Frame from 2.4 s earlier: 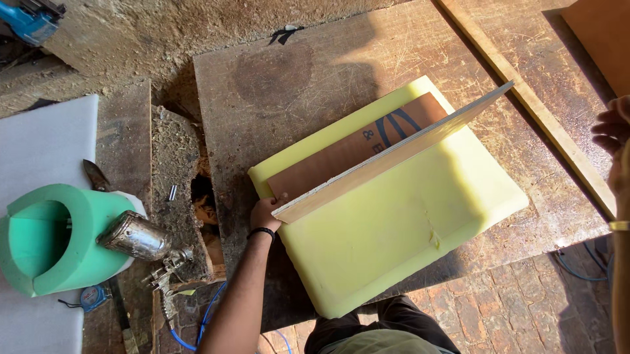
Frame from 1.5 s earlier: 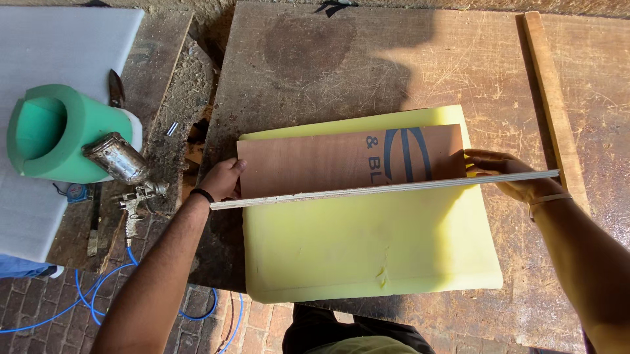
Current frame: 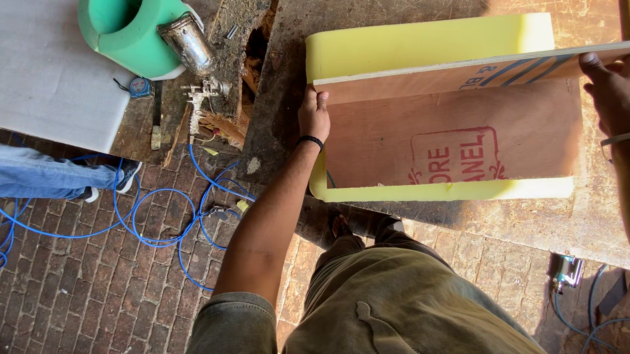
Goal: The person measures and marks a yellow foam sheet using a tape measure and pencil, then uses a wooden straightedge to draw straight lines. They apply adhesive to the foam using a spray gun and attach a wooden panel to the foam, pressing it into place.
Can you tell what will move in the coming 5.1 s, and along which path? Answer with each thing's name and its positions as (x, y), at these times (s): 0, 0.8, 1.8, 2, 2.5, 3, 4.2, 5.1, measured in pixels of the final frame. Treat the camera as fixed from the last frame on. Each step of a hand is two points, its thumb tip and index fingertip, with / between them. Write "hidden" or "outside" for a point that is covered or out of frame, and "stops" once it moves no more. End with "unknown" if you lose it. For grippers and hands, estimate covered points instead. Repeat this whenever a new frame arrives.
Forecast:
L-shaped plywood panel: (458, 113) (450, 115) (452, 117) (452, 116) (449, 118) (420, 122) (432, 123) (456, 131)
left hand: (325, 83)/(321, 76) (324, 87)/(323, 82) (330, 92)/(328, 87) (330, 93)/(329, 87) (366, 169)/(346, 137) (351, 178)/(337, 145) (296, 168)/(288, 160) (343, 148)/(332, 146)
right hand: (577, 55)/(590, 58) (570, 62)/(591, 63) (574, 59)/(589, 63) (571, 61)/(589, 66) (573, 65)/(588, 63) (542, 69)/(555, 64) (413, 167)/(417, 147) (350, 172)/(351, 128)

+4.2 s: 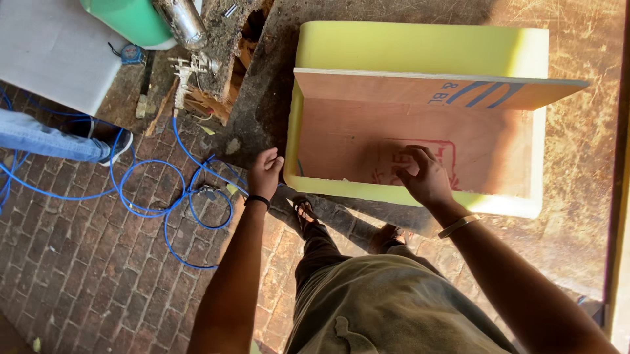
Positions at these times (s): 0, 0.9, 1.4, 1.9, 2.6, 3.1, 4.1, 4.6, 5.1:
L-shaped plywood panel: (421, 126) (443, 137) (432, 137) (423, 129) (437, 163) (412, 120) (381, 125) (371, 125) (365, 133)
left hand: (284, 155)/(278, 146) (333, 141)/(324, 138) (327, 128)/(324, 123) (351, 137)/(350, 118) (342, 153)/(344, 133) (388, 152)/(386, 133) (409, 154)/(412, 136) (422, 151)/(421, 140) (475, 198)/(485, 187)
right hand: (397, 168)/(404, 149) (336, 166)/(343, 122) (332, 161)/(336, 126) (353, 143)/(359, 123) (339, 158)/(352, 134) (403, 149)/(416, 135) (428, 144)/(444, 129) (484, 170)/(490, 183) (462, 195)/(467, 187)

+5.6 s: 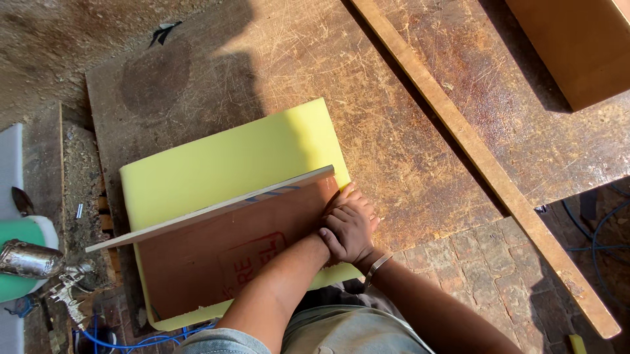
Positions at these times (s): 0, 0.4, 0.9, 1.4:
L-shaped plywood panel: (234, 241) (232, 235) (254, 217) (276, 159)
yellow foam sheet: (234, 182) (234, 182) (228, 169) (248, 115)
left hand: (375, 223)/(365, 212) (378, 216)/(369, 206) (305, 241)/(305, 250) (252, 212)/(253, 211)
right hand: (322, 234)/(323, 222) (325, 226)/(327, 216) (262, 182)/(254, 157) (306, 138)/(323, 136)

